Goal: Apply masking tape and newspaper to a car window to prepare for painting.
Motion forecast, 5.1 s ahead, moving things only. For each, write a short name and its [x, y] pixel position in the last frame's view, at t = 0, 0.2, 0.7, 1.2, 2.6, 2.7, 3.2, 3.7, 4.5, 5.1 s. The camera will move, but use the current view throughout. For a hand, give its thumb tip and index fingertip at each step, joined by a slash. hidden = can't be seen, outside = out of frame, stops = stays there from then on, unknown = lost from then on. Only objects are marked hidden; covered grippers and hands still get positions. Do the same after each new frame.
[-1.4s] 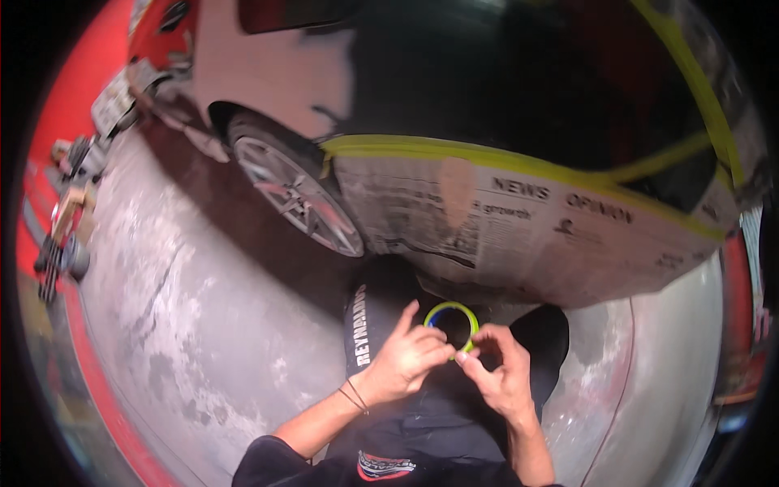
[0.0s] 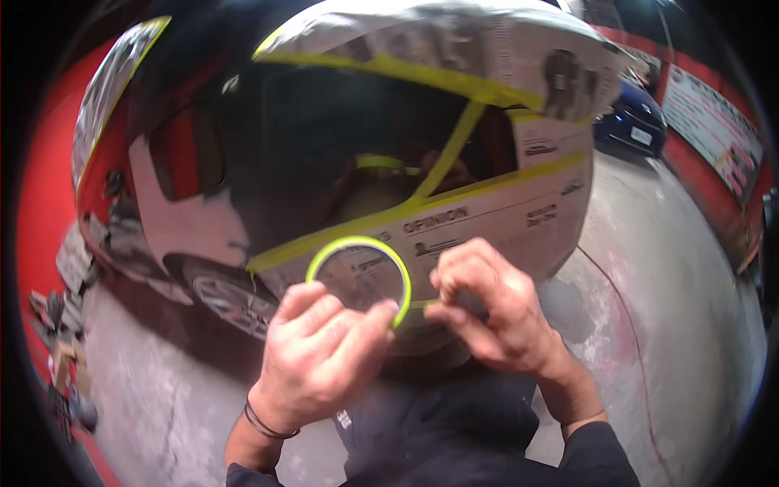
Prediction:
yellow masking tape roll: [359, 284] [372, 176] [421, 23] [433, 30] hidden hidden hidden [430, 340] [411, 267] [398, 306]
left hand: [371, 333]/[388, 306] [390, 213]/[403, 187] [488, 100]/[485, 78] [483, 107]/[482, 94] [465, 105]/[472, 77] [487, 97]/[495, 67] [476, 83]/[483, 54] [442, 361]/[431, 328] [425, 306]/[417, 264] [408, 344]/[416, 308]
right hand: [436, 310]/[450, 293] [463, 256]/[478, 249] [533, 111]/[543, 122] [513, 114]/[527, 120] [525, 120]/[544, 119] [521, 117]/[549, 122] [503, 108]/[542, 82] [515, 100]/[494, 80] [429, 305]/[427, 270] [422, 338]/[428, 310]

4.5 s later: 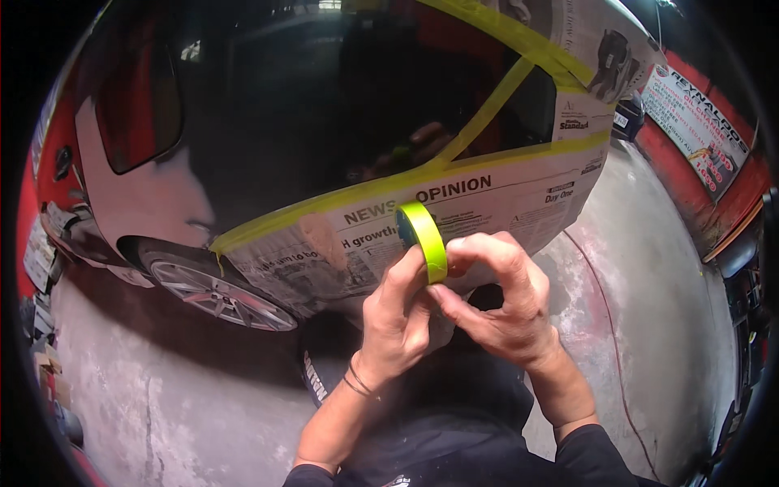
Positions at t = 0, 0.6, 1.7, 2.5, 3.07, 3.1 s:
yellow masking tape roll: [421, 242] [406, 290] outside outside outside outside
short strip of yellow tape: hidden hidden [589, 126] [546, 67] hidden hidden
left hand: [432, 287]/[430, 238] [412, 331]/[425, 291] outside [532, 60]/outside [569, 59]/[616, 12] [575, 65]/[619, 14]
right hand: [443, 287]/[452, 248] [438, 328]/[448, 295] [599, 154]/[603, 163] [548, 67]/[562, 89] [578, 155]/[587, 159] [574, 161]/[585, 160]

